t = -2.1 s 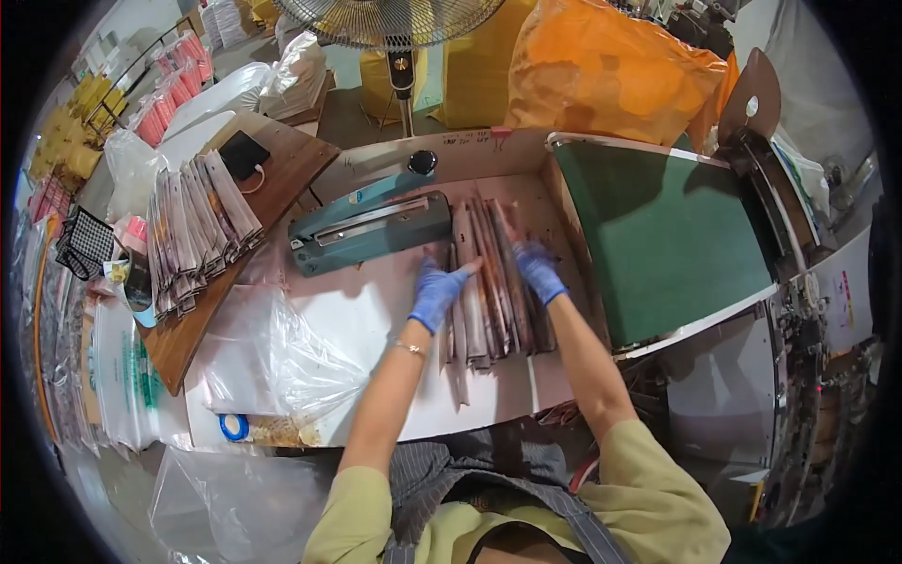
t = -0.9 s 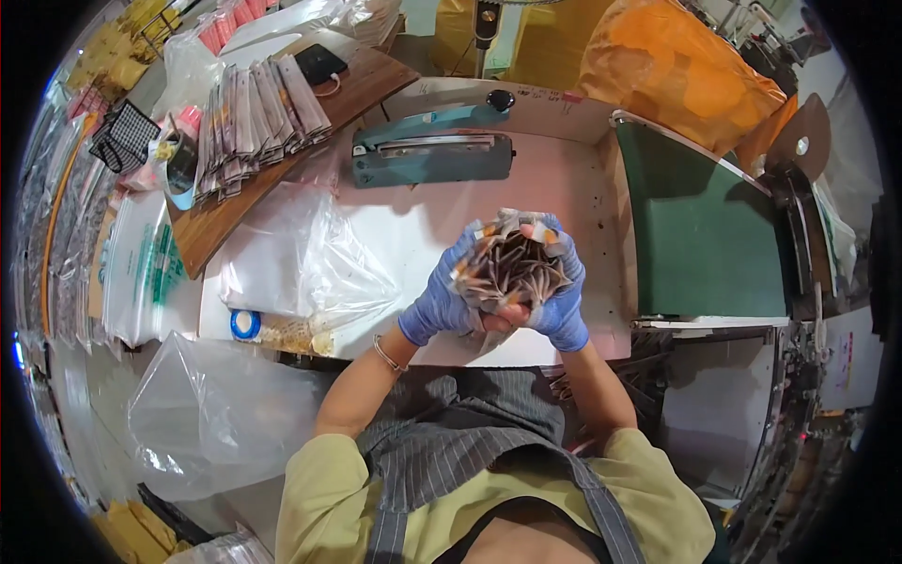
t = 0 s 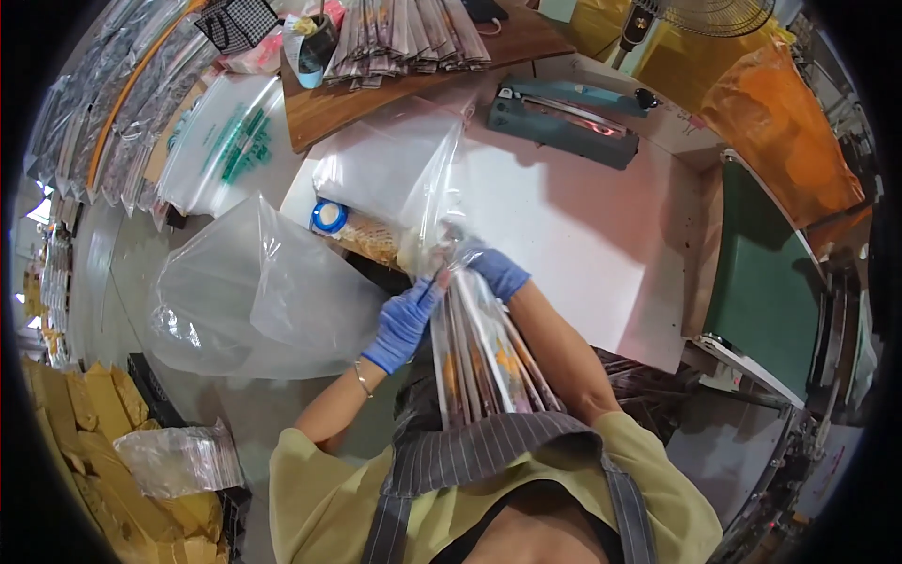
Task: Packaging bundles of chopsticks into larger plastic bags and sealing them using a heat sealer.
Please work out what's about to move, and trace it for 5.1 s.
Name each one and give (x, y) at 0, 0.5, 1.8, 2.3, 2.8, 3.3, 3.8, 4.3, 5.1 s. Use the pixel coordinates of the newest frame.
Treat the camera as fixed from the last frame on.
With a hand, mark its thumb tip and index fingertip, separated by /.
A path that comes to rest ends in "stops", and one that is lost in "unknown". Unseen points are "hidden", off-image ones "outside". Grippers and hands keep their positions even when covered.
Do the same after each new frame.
bundle of wrapped chopsticks: (479, 352) (564, 326) (595, 220) (545, 209) (518, 219) (515, 207) stops
small clear plastic bag: (440, 226) (575, 290) (600, 207) (546, 201) (519, 212) (513, 202) stops
small clear plastic bag: hidden hidden hidden (399, 167) (395, 167) (416, 181) (465, 167) (558, 259) (558, 259)
left hand: (429, 290)/(456, 262) (514, 316)/(540, 296) (589, 155)/(587, 149) (508, 225)/(493, 211) (381, 173)/(377, 168) (416, 159)/(413, 163) (453, 209)/(467, 166) (598, 231)/(610, 214) (609, 200)/(609, 175)
right hand: (452, 245)/(445, 231) (600, 359)/(595, 339) (635, 73)/(633, 72) (639, 117)/(636, 113) (525, 209)/(534, 190) (488, 189)/(490, 186) (479, 196)/(503, 157) (616, 279)/(630, 269) (647, 259)/(660, 234)

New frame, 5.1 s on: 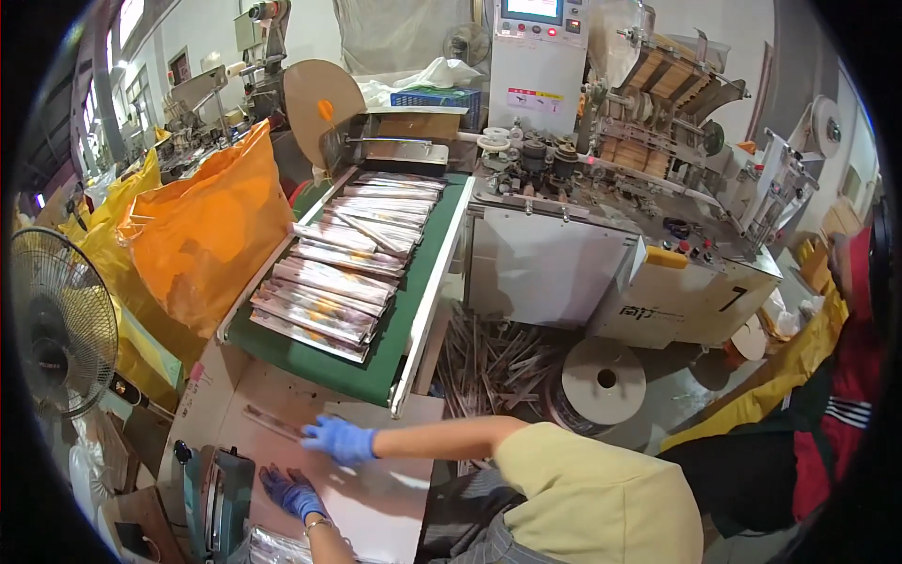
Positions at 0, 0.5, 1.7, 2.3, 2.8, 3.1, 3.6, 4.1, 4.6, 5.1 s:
bundle of wrapped chopsticks: (345, 261) (345, 261) (345, 261) (372, 243) (343, 349) (338, 370) (313, 350) (345, 386) (499, 480) (491, 524)
left hand: (289, 473)/(266, 470) (275, 466)/(253, 466) (308, 418)/(286, 420) (345, 370)/(313, 370) (299, 348)/(282, 394) (318, 362)/(300, 394) (379, 411)/(290, 386) (366, 409)/(298, 393) (400, 537)/(386, 552) (413, 550)/(399, 532)
right hand: (333, 457)/(306, 445) (424, 452)/(402, 431) (384, 230)/(378, 211) (392, 187)/(396, 180) (308, 317)/(313, 294) (311, 354)/(316, 363) (379, 396)/(303, 350) (391, 420)/(304, 367) (391, 476)/(392, 492) (369, 526)/(315, 525)

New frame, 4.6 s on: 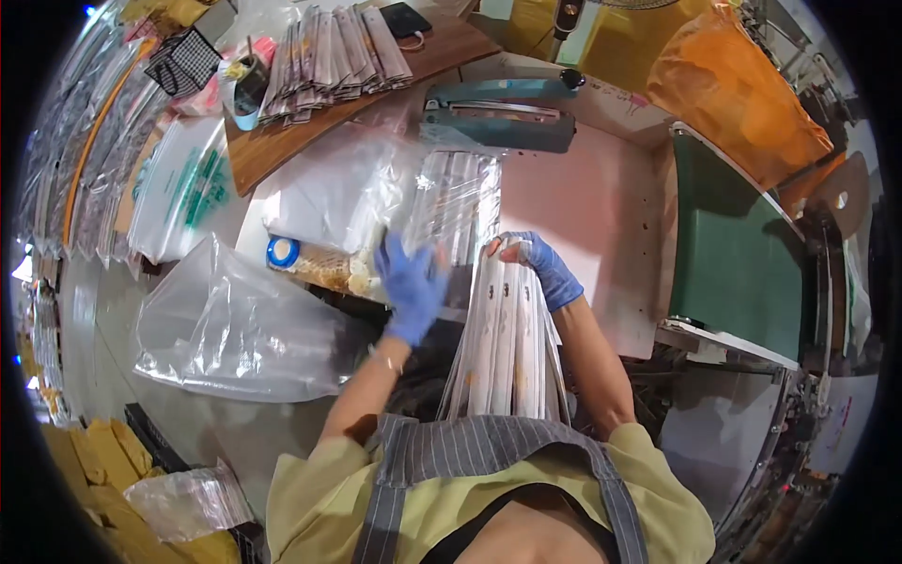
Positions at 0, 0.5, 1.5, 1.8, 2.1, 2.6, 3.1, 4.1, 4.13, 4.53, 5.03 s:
bundle of wrapped chopsticks: (457, 226) (457, 226) (457, 226) (457, 226) (457, 226) (457, 226) (457, 226) (127, 265) (125, 262) (208, 277) (223, 271)
bundle of wrapped chopsticks: (505, 345) (468, 327) (589, 198) (599, 216) (603, 206) (564, 201) (513, 204) (119, 255) (117, 251) (201, 283) (216, 281)
small clear plastic bag: (457, 219) (457, 219) (457, 219) (457, 219) (457, 219) (457, 219) (457, 219) (129, 263) (126, 259) (208, 276) (224, 271)
small clear plastic bag: (395, 211) (407, 185) (583, 187) (604, 219) (612, 221) (560, 197) (513, 205) (159, 203) (156, 200) (235, 250) (251, 250)
teal heat sealer: (499, 120) (499, 120) (499, 120) (499, 120) (499, 120) (481, 115) (501, 127) (505, 118) stops
large clear plastic bag: (240, 331) (240, 331) (240, 331) (240, 331) (240, 331) (240, 331) (240, 331) (236, 373) (250, 360) (256, 377) (254, 377)
left hand: (445, 256)/(429, 242) (431, 265)/(450, 257) (525, 106)/(532, 109) (604, 138)/(611, 148) (599, 224)/(602, 158) (561, 164)/(556, 156) (512, 162)/(492, 165) (189, 334)/(201, 318) (217, 332)/(227, 314) (308, 406)/(298, 400) (355, 418)/(345, 400)
right hand: (511, 254)/(493, 255) (466, 227)/(456, 183) (675, 191)/(684, 192) (626, 196)/(661, 146) (623, 192)/(633, 175) (542, 39)/(545, 37) (571, 97)/(569, 93) (168, 297)/(155, 180) (158, 286)/(142, 178) (226, 289)/(212, 222) (228, 259)/(227, 222)

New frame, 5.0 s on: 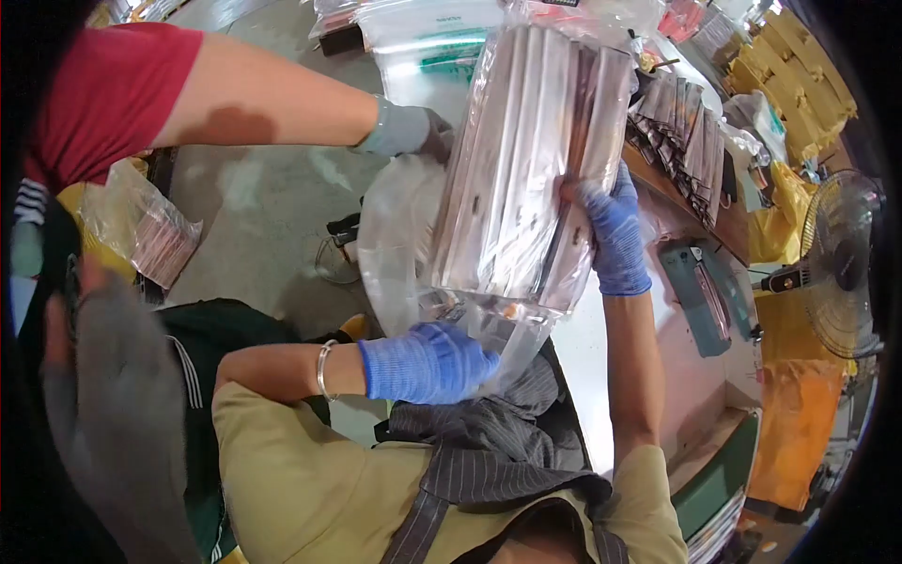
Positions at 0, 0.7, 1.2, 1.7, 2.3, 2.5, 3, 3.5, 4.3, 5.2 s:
bundle of wrapped chopsticks: (536, 172) (408, 267) hidden hidden hidden hidden hidden hidden hidden hidden
bundle of wrapped chopsticks: (524, 169) (419, 266) hidden hidden hidden hidden hidden hidden hidden hidden
bundle of wrapped chopsticks: (719, 533) (719, 533) (719, 533) (719, 533) (719, 533) (719, 533) (719, 533) (716, 509) (679, 456) (755, 452)
small clear plastic bag: (536, 172) (410, 268) hidden hidden hidden hidden hidden hidden hidden hidden
small clear plastic bag: (524, 169) (419, 266) hidden hidden hidden hidden hidden hidden hidden hidden
small clear plastic bag: hidden (621, 220) (613, 222) (602, 235) (610, 247) (608, 274) (582, 256) stops
large clear plastic bag: (430, 268) (408, 243) (402, 258) stops
left hand: (469, 391)/(471, 367) (473, 377)/(474, 366) (582, 222)/(592, 220) (601, 286)/(598, 281) (608, 254)/(627, 220) (598, 310)/(629, 286) (645, 400)/(661, 385) (674, 438)/(690, 416) (690, 413)/(686, 379) (679, 457)/(730, 395)
right hand: (572, 182)/(582, 150) (429, 284)/(433, 242) (619, 378)/(619, 367) (612, 336)/(616, 331) (614, 340)/(623, 340) (637, 302)/(680, 294) (668, 455)/(695, 435) outside (702, 441)/(707, 449) (701, 463)/(757, 434)

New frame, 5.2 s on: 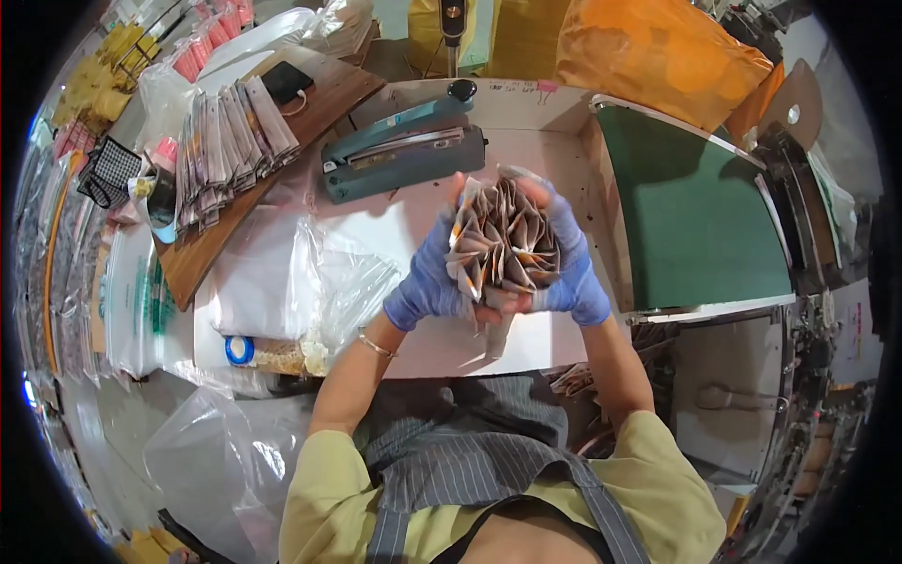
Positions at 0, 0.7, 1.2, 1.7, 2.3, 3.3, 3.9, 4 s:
bundle of wrapped chopsticks: (503, 247) (426, 418) (423, 403) (451, 351) (471, 280) (435, 236) (439, 252) (439, 252)
small clear plastic bag: (350, 293) (329, 297) (400, 275) (455, 336) (468, 268) (434, 229) (439, 252) (439, 252)
teal heat sealer: (402, 152) (402, 152) (402, 152) (402, 152) (402, 152) (426, 159) (419, 154) (417, 146)
left hand: (498, 315)/(473, 193) (347, 324)/(341, 315) (434, 345)/(455, 345) (411, 312)/(409, 290) (450, 239)/(450, 232) (406, 181)/(411, 188) (369, 330)/(367, 317) (296, 309)/(296, 303)
right hand: (504, 310)/(532, 181) (393, 325)/(379, 322) (439, 317)/(454, 250) (526, 349)/(522, 318) (514, 234)/(509, 191) (462, 93)/(460, 94) (472, 106)/(470, 104) (452, 145)/(454, 129)

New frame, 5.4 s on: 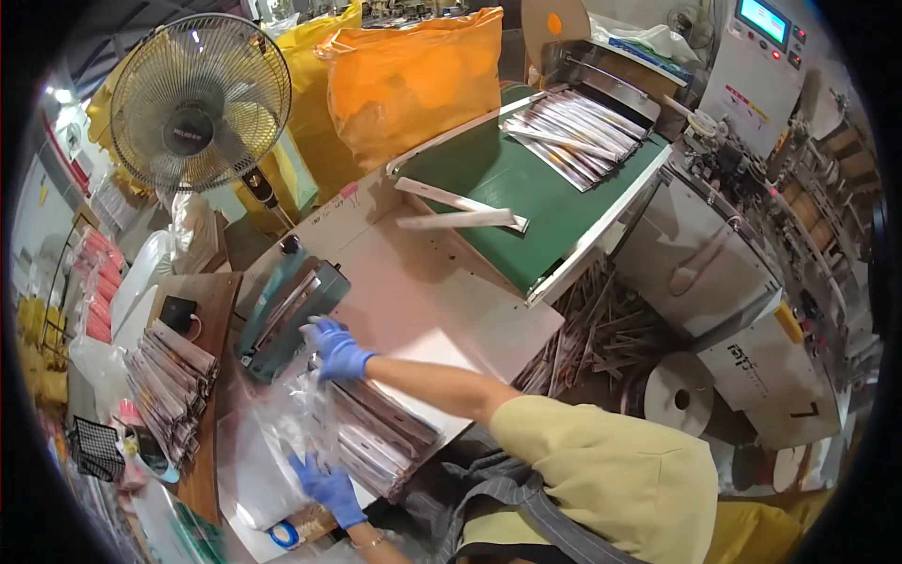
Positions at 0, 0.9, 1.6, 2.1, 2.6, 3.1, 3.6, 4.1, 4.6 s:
bundle of wrapped chopsticks: (575, 137) (575, 137) (575, 137) (575, 137) (575, 137) (575, 137) (575, 137) (555, 140) (518, 194)
small clear plastic bag: (299, 416) hidden hidden hidden hidden hidden hidden (325, 450) (325, 450)
left hand: (326, 457)/(302, 443) (410, 326)/(394, 304) (417, 310)/(399, 292) (421, 309)/(402, 291) (431, 301)/(412, 283) (439, 297)/(420, 281) (454, 274)/(432, 267) (483, 257)/(459, 248) (445, 225)/(429, 246)
right hand: (315, 379)/(304, 329) (495, 384)/(488, 363) (498, 385)/(490, 362) (501, 384)/(493, 361) (513, 375)/(505, 353) (524, 367)/(514, 342) (577, 112)/(589, 99) (599, 120)/(602, 121) (492, 201)/(495, 188)

